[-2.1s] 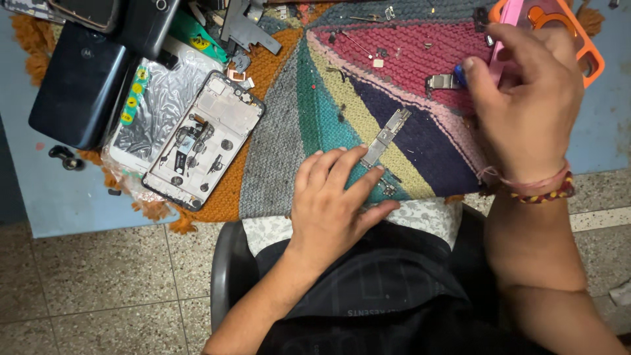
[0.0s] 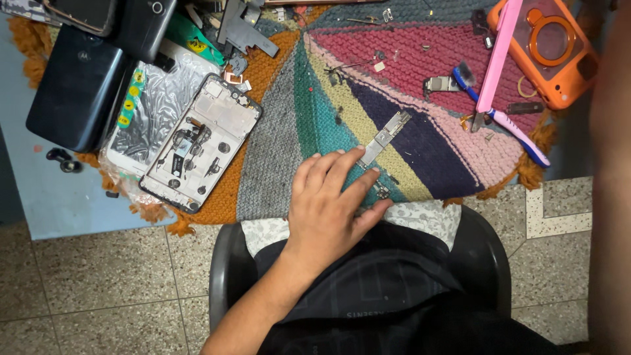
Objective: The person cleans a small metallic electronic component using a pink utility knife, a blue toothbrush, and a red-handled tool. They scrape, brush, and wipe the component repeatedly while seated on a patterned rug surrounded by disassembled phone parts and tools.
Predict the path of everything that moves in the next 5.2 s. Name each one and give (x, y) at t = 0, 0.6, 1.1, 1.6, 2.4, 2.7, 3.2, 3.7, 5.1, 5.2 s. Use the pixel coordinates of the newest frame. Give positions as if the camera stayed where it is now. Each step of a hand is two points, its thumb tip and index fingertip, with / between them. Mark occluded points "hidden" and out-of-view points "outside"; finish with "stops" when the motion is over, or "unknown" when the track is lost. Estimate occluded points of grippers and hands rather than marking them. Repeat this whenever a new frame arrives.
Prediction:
red-handled screwdriver: hidden (501, 68) (453, 97) (450, 97) (446, 99) (447, 99) (451, 105) (408, 142) (392, 144) (390, 145)

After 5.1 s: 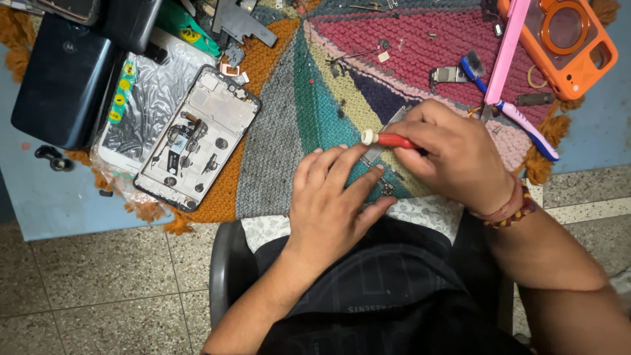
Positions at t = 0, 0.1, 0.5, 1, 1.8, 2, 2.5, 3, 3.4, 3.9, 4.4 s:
red-handled screwdriver: (396, 141) (394, 142) (386, 132) (484, 113) (445, 171) (445, 174) (463, 121) (457, 130) (458, 119) stops
right hand: (393, 148)/(388, 132) (391, 148)/(388, 132) (395, 135)/(398, 122) (444, 123)/(443, 124) (407, 155)/(421, 154) (409, 158)/(422, 158) (433, 131)/(464, 106) (422, 137)/(453, 119) (421, 132)/(448, 108) (420, 133)/(446, 111) (421, 135)/(448, 115)

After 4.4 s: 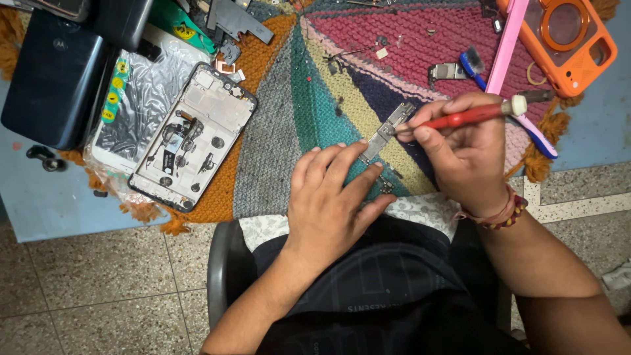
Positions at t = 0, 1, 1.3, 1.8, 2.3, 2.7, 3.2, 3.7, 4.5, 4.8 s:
red-handled screwdriver: (458, 118) (399, 168) (411, 175) (471, 67) (464, 70) stops
right hand: (420, 132)/(448, 112) (389, 170)/(384, 137) (397, 178)/(399, 157) (496, 92)/(522, 57) (497, 93)/(506, 86) (512, 99)/(516, 83) (509, 110)/(521, 94) (401, 144)/(404, 126) (392, 146)/(390, 136) (393, 142)/(394, 132)

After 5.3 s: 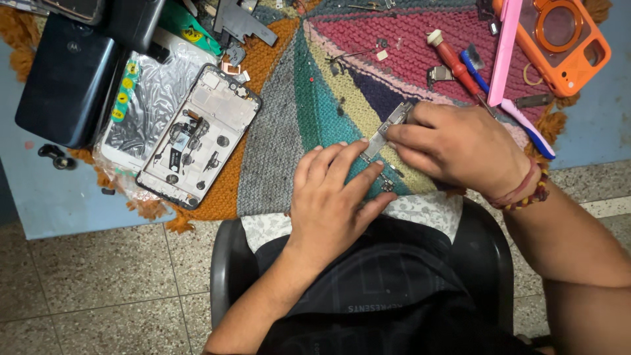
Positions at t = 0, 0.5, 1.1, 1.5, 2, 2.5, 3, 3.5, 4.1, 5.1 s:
red-handled screwdriver: (461, 72) (461, 72) (461, 72) (461, 72) (461, 72) (461, 72) (461, 72) (461, 72) (461, 72) (428, 109)
blue and pink toothbrush: (508, 105) (508, 105) (508, 105) (508, 105) (508, 105) (508, 105) (508, 105) (508, 105) (477, 71) (474, 66)
right hand: (400, 152)/(393, 136) (405, 149)/(389, 135) (400, 141)/(391, 130) (415, 111)/(421, 105) (392, 143)/(398, 122) (402, 127)/(399, 117) (406, 149)/(396, 133) (408, 145)/(401, 137) (489, 91)/(491, 83) (483, 95)/(485, 85)

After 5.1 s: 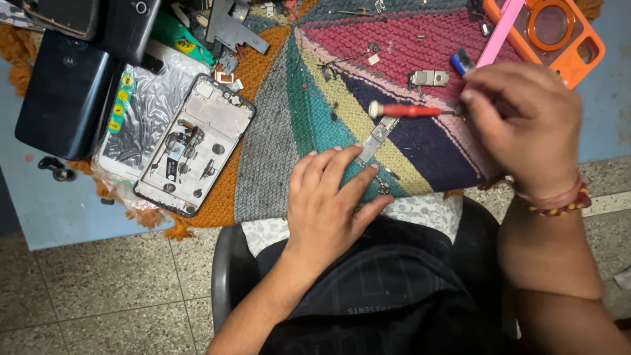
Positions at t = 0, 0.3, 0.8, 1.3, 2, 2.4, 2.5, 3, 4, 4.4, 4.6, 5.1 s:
red-handled screwdriver: (418, 111) (427, 151) (427, 151) (427, 151) (466, 72) (472, 79) stops
pink utility knife: (496, 39) (493, 48) (492, 51) (474, 150) (487, 89) (395, 135) (392, 136) (512, 169) (512, 172) (511, 172) stops
blue and pink toothbrush: (463, 67) (487, 106) stops
right hand: (474, 95)/(475, 86) (518, 87)/(510, 69) (461, 91)/(456, 81) (460, 153)/(454, 131) (466, 108)/(479, 66) (416, 150)/(405, 135) (409, 152)/(401, 137) (402, 157)/(395, 142) stops

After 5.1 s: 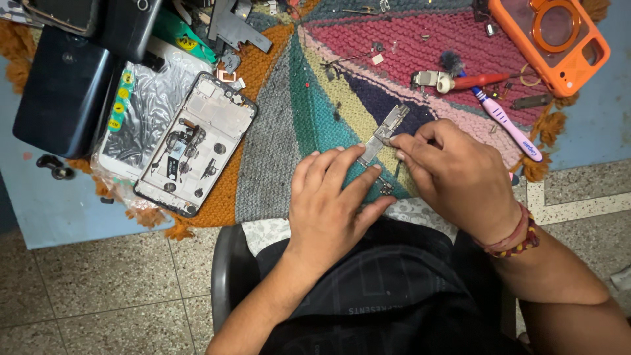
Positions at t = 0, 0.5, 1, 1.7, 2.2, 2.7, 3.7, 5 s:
pink utility knife: (512, 177) (511, 177) (515, 175) (516, 174) (395, 132) (440, 171) (481, 156) (467, 170)
right hand: (402, 156)/(397, 141) (401, 156)/(395, 142) (403, 152)/(398, 137) (403, 150)/(399, 134) (409, 145)/(404, 128) (442, 137)/(423, 128) (410, 161)/(415, 146) (408, 152)/(413, 143)

